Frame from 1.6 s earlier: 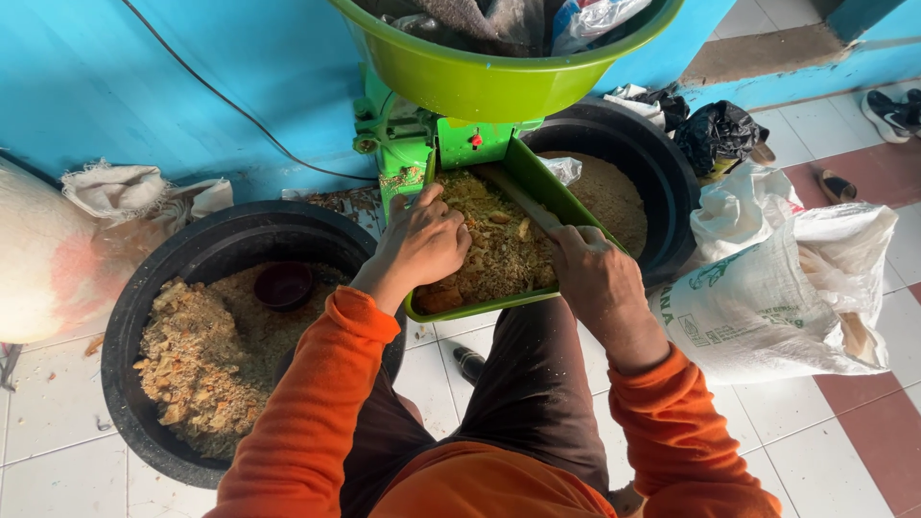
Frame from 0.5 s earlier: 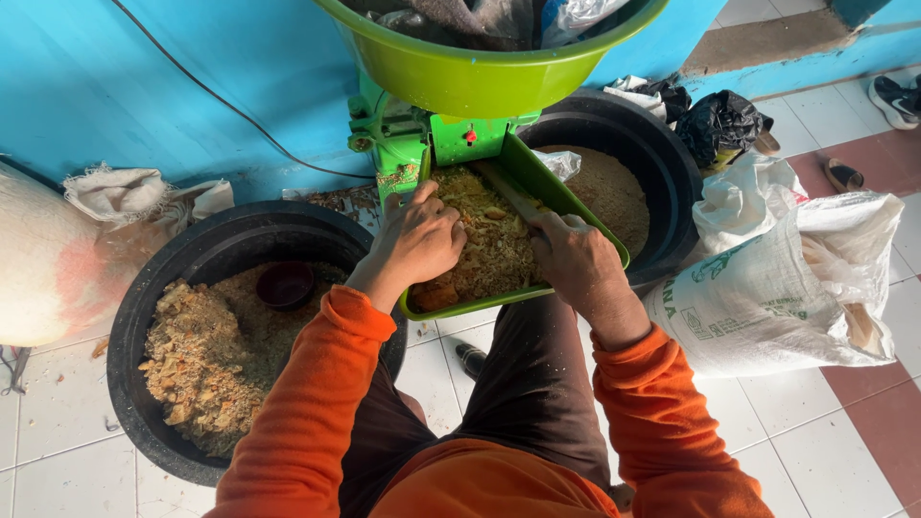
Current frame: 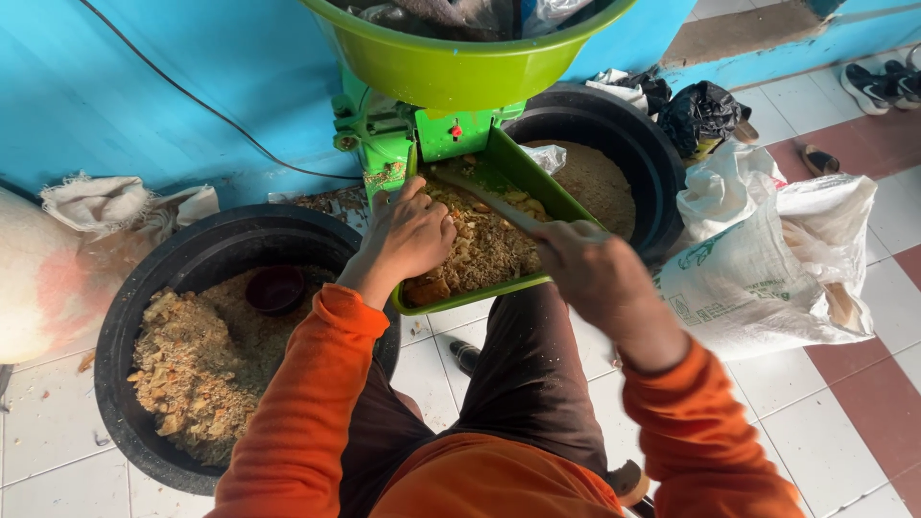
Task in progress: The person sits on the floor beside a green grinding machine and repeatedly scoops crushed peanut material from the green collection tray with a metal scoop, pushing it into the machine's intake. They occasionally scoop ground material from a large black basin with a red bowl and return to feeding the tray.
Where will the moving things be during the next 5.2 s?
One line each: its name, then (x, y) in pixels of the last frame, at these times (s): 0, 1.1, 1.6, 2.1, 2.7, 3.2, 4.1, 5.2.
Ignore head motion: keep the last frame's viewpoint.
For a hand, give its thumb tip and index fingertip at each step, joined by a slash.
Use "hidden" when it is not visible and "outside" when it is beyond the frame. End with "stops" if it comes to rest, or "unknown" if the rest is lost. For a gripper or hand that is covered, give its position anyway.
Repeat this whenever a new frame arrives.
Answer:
long flat spatula: (497, 204) (541, 204) (505, 191) (516, 201) (514, 197) (613, 217) (508, 197) (490, 201)
right hand: (544, 245)/(551, 239) (579, 249)/(575, 228) (525, 223)/(525, 212) (554, 235)/(551, 219) (562, 226)/(557, 210) (681, 245)/(669, 215) (524, 226)/(524, 210) (503, 235)/(499, 208)

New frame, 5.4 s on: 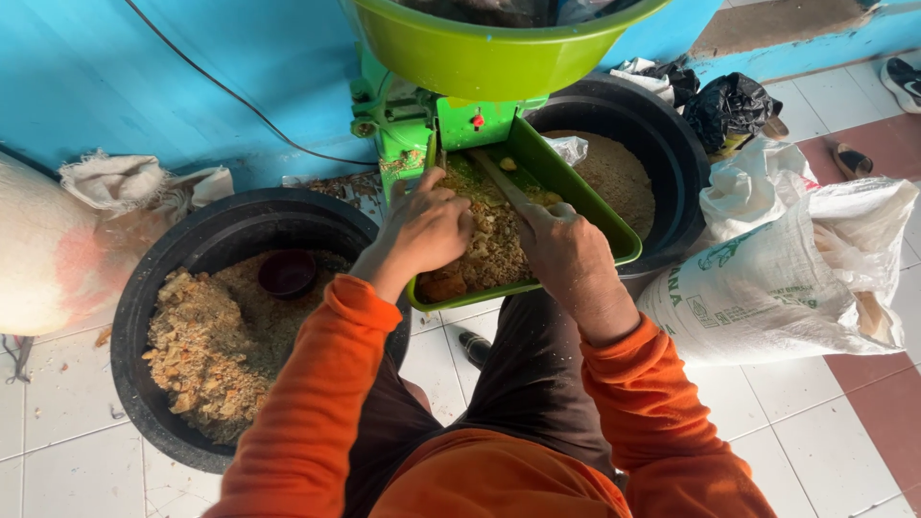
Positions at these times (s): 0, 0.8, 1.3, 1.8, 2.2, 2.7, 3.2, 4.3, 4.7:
long flat spatula: (512, 193) (527, 189) (612, 223) (523, 185) (540, 196) (506, 199) (608, 218) (553, 190) (589, 208)
left hand: (463, 217)/(459, 215) (460, 159)/(459, 161) (244, 441)/(238, 440) (264, 495)/(262, 489) (403, 283)/(401, 258) (459, 257)/(453, 244) (443, 185)/(443, 184) (437, 162)/(436, 182) (459, 165)/(474, 162)
right hand: (524, 225)/(526, 206) (536, 222)/(538, 207) (669, 254)/(661, 237) (545, 224)/(551, 204) (607, 229)/(600, 215) (535, 239)/(538, 226) (695, 263)/(687, 233) (576, 221)/(578, 207) (652, 269)/(651, 245)

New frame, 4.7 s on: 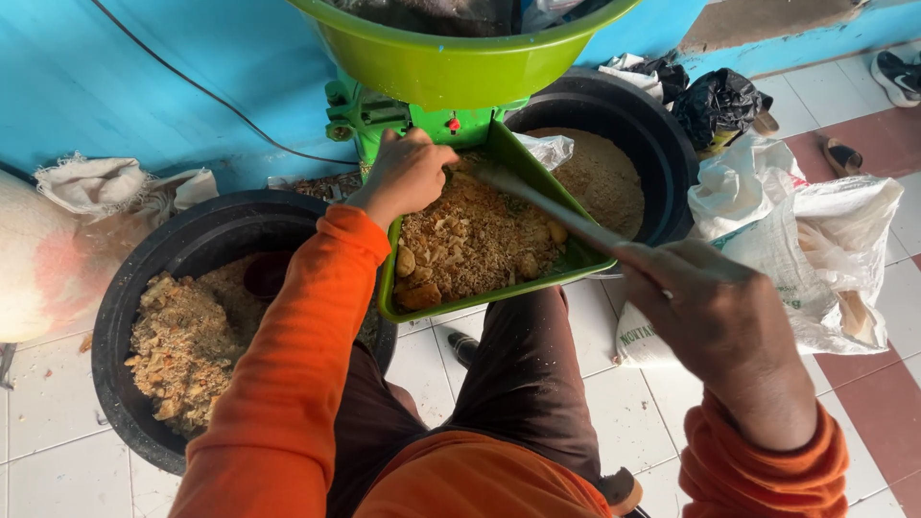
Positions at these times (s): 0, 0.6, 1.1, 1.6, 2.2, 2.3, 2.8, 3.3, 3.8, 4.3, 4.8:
long flat spatula: (564, 216) (511, 195) (572, 241) (620, 260) (627, 265) (605, 257) (519, 206) (632, 199) (644, 239) (535, 207) (527, 213)
left hand: (440, 168)/(455, 164) (449, 247)/(451, 235) (478, 189)/(479, 196) (475, 191)/(484, 197) (481, 186)/(480, 186) (474, 188)/(474, 188) (440, 174)/(447, 174) (528, 261)/(535, 259) (439, 223)/(436, 220) (455, 231)/(429, 232) (447, 229)/(430, 230)
right hand: (627, 278)/(626, 254) (537, 231)/(537, 213) (621, 295)/(620, 273) (697, 333)/(701, 311) (698, 334)/(699, 306) (667, 317)/(665, 289) (539, 241)/(542, 228) (767, 232)/(755, 207) (719, 276)/(724, 248) (579, 240)/(586, 234) (560, 244)/(560, 230)

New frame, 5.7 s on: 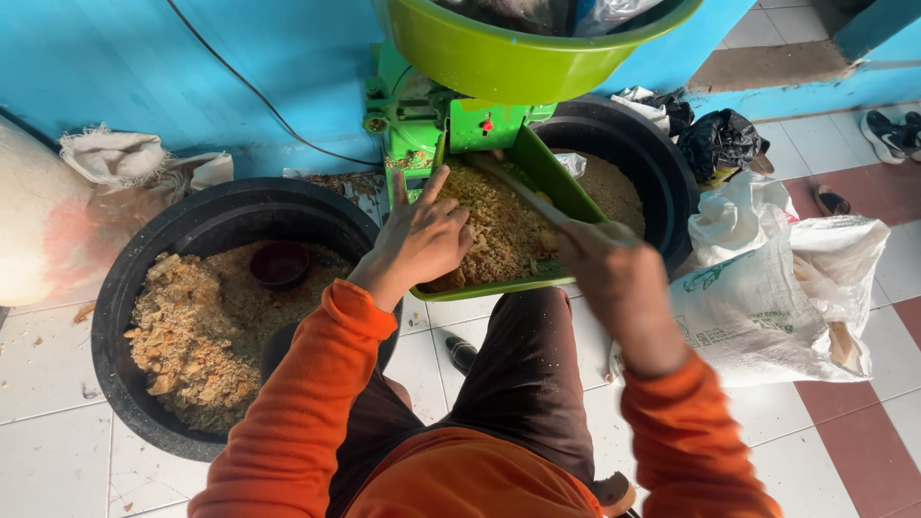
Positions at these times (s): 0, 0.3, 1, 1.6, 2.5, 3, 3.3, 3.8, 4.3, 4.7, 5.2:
long flat spatula: (532, 200) (535, 195) (545, 209) (515, 203) (534, 199) (532, 228) (507, 213) (512, 218) (545, 196) (621, 226) (573, 211)
left hand: (466, 229)/(458, 217) (469, 230)/(459, 219) (471, 230)/(468, 220) (468, 232)/(453, 231) (465, 228)/(458, 223) (460, 231)/(447, 238) (458, 234)/(451, 234) (442, 171)/(443, 175) (435, 257)/(425, 255) (445, 205)/(444, 210) (453, 289)/(462, 273)
right hand: (565, 237)/(567, 223) (563, 230)/(564, 221) (583, 257)/(583, 247) (533, 240)/(539, 229) (554, 229)/(559, 220) (577, 266)/(580, 255) (529, 255)/(533, 245) (533, 261)/(537, 245) (568, 230)/(569, 220) (684, 283)/(689, 257) (604, 249)/(611, 232)

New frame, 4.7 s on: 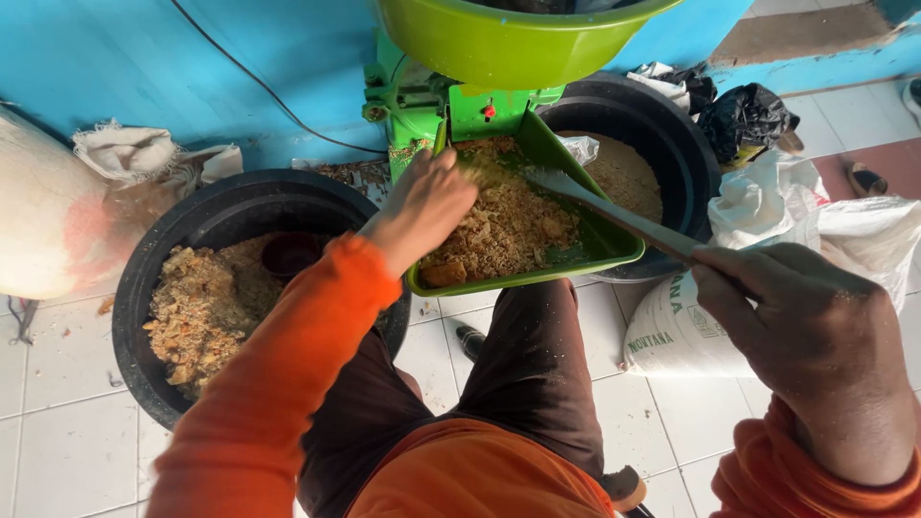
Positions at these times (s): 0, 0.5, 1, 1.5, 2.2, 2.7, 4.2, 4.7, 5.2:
long flat spatula: (627, 219) (577, 202) (554, 196) (652, 228) (610, 214) (624, 222) (544, 186) (553, 192) (587, 201)
left hand: (448, 196)/(447, 201) (456, 283)/(464, 267) (455, 245)/(455, 245) (500, 179)/(495, 186) (470, 194)/(468, 207) (470, 194)/(473, 205) (450, 209)/(446, 216) (446, 205)/(450, 203) (466, 171)/(469, 179)
right hand: (696, 280)/(702, 252) (610, 243)/(617, 225) (587, 235)/(589, 222) (746, 291)/(747, 262) (677, 264)/(676, 246) (694, 269)/(692, 243) (581, 220)/(591, 219) (590, 226)/(594, 217) (621, 239)/(625, 228)

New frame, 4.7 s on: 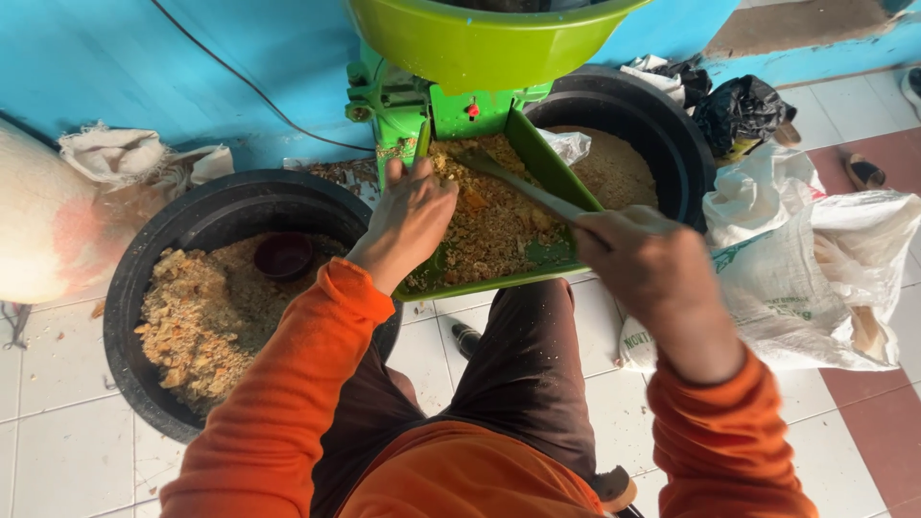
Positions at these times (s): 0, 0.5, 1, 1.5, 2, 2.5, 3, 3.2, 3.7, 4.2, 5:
long flat spatula: (535, 194) (569, 204) (521, 185) (509, 203) (504, 193) (499, 211) (537, 212) (589, 240) (547, 196) (532, 200) (537, 229)
left hand: (432, 206)/(436, 205) (452, 172)/(455, 180) (429, 194)/(435, 195) (438, 211)/(446, 190) (438, 216)/(446, 195) (443, 238)/(430, 243) (439, 236)/(424, 248) (452, 188)/(443, 200) (436, 200)/(437, 197) (442, 190)/(454, 177) (425, 254)/(440, 228)
right hand: (573, 228)/(578, 219) (603, 242)/(607, 231) (544, 213)/(556, 210) (538, 234)/(545, 234) (535, 227)/(540, 219) (540, 254)/(548, 246) (594, 267)/(599, 252) (660, 311)/(666, 281) (578, 229)/(584, 221) (562, 231)/(567, 224) (584, 282)/(586, 261)

